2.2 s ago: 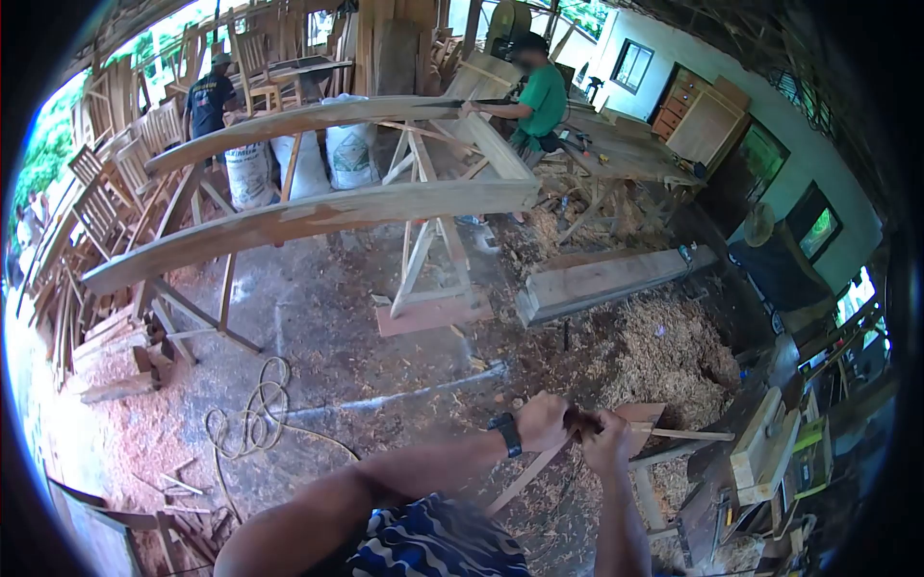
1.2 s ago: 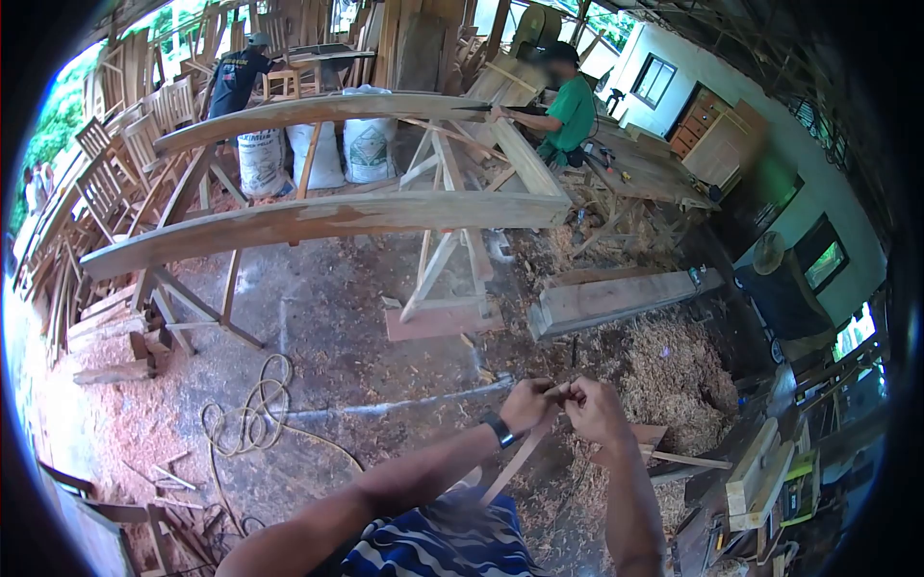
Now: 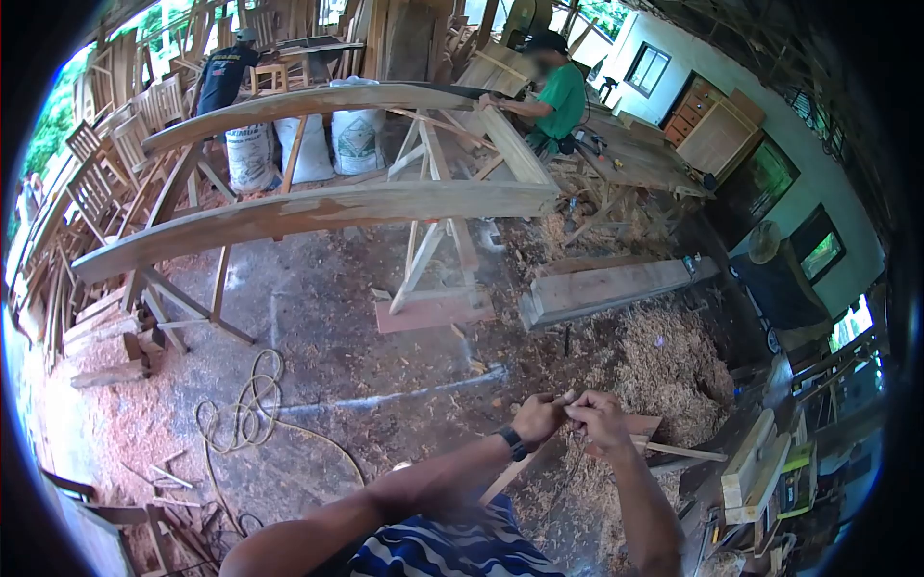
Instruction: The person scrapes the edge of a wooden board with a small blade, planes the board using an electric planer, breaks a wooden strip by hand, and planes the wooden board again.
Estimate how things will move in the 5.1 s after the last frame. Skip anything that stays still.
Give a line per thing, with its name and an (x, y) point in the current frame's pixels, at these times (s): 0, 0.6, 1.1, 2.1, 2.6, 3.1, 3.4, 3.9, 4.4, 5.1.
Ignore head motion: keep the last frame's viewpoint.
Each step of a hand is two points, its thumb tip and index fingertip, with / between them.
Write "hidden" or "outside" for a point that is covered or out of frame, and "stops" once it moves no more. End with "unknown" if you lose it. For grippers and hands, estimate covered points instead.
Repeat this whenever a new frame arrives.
thin wooden strip: (520, 463) (511, 464) (519, 444) (508, 447) (497, 455) (538, 480) (617, 470) (471, 459) (284, 502) (154, 571)
narrow wooden splinter: hidden hidden hidden hidden hidden (426, 411) (362, 417) (275, 518) outside hidden
left hand: (568, 392)/(569, 402) (560, 379)/(559, 397) (535, 364)/(535, 382) (531, 415)/(521, 418) (521, 413)/(514, 416) (397, 377)/(410, 388) (329, 388)/(347, 392) (277, 511)/(284, 509) outside outside
right hand: (568, 405)/(569, 410) (561, 392)/(565, 396) (572, 399)/(574, 408) (557, 385)/(547, 387) (547, 388)/(536, 391) (650, 424)/(635, 427) (695, 435)/(686, 425) (486, 447)/(486, 443) (284, 478)/(283, 472) (143, 565)/(147, 565)

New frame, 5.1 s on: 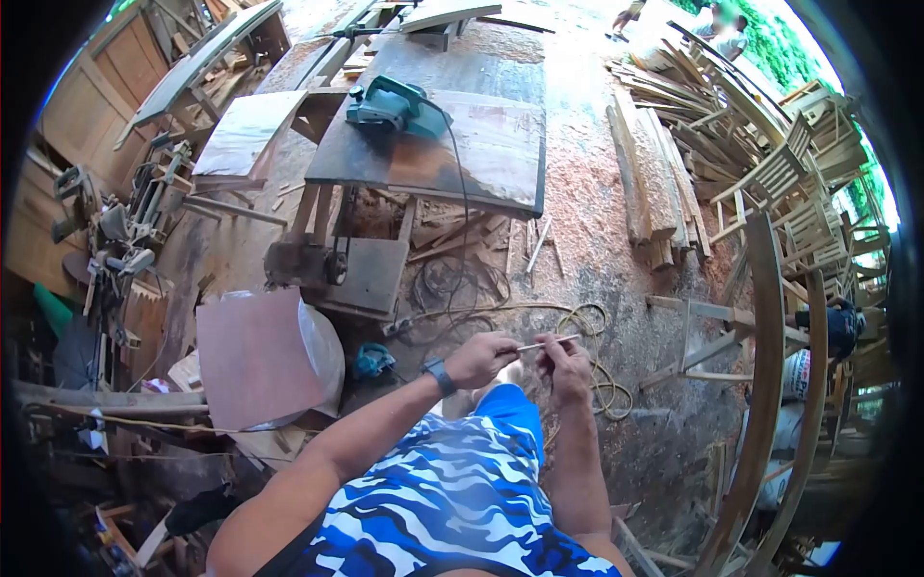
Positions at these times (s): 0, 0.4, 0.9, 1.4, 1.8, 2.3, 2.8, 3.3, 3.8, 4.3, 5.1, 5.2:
thin wooden strip: (537, 345) (611, 218) (535, 135) (337, 102) (307, 102) (367, 40) (436, 44) (462, 88) (475, 68) (460, 47) (396, 138) (398, 129)
teal electric planer: (396, 111) (396, 111) (396, 111) (388, 106) (393, 121) (496, 123) (495, 173) (495, 169) (504, 171) (507, 169) (521, 153) (523, 154)
left hand: (515, 354)/(520, 346) (497, 227)/(488, 230) (523, 141)/(517, 129) (335, 92)/(334, 92) (285, 86)/(290, 93) (356, 32)/(362, 35) (442, 43)/(440, 41) (467, 84)/(467, 79) (478, 60)/(473, 65) (456, 31)/(455, 37) (428, 130)/(433, 128) (430, 125)/(444, 116)
right hand: (550, 333)/(543, 331) (662, 215)/(649, 215) (535, 121)/(526, 121) (408, 94)/(414, 77) (380, 94)/(383, 99) (458, 112)/(471, 109) (467, 169)/(470, 167) (468, 167)/(471, 166) (469, 171)/(473, 168) (474, 174)/(476, 160) (527, 119)/(530, 132) (534, 118)/(533, 131)

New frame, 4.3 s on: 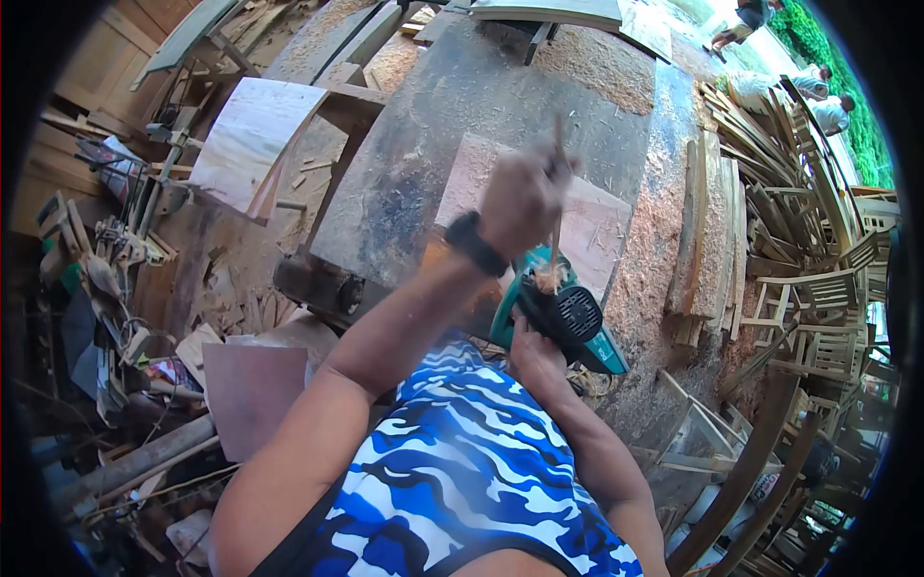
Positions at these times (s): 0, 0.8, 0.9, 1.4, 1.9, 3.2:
thin wooden strip: (557, 199) (431, 227) (437, 204) (411, 134) (416, 220) (428, 223)
teal electric planer: (560, 312) (581, 319) (583, 328) (596, 362) (580, 411) (566, 354)
left hand: (562, 158)/(555, 163) (476, 228)/(484, 221) (481, 210)/(504, 197) (454, 107)/(450, 110) (469, 192)/(447, 174) (469, 195)/(449, 174)
right hand: (515, 348)/(524, 322) (608, 303)/(603, 317) (617, 311)/(608, 319) (618, 361)/(620, 355) (582, 423)/(583, 429) (566, 356)/(567, 360)

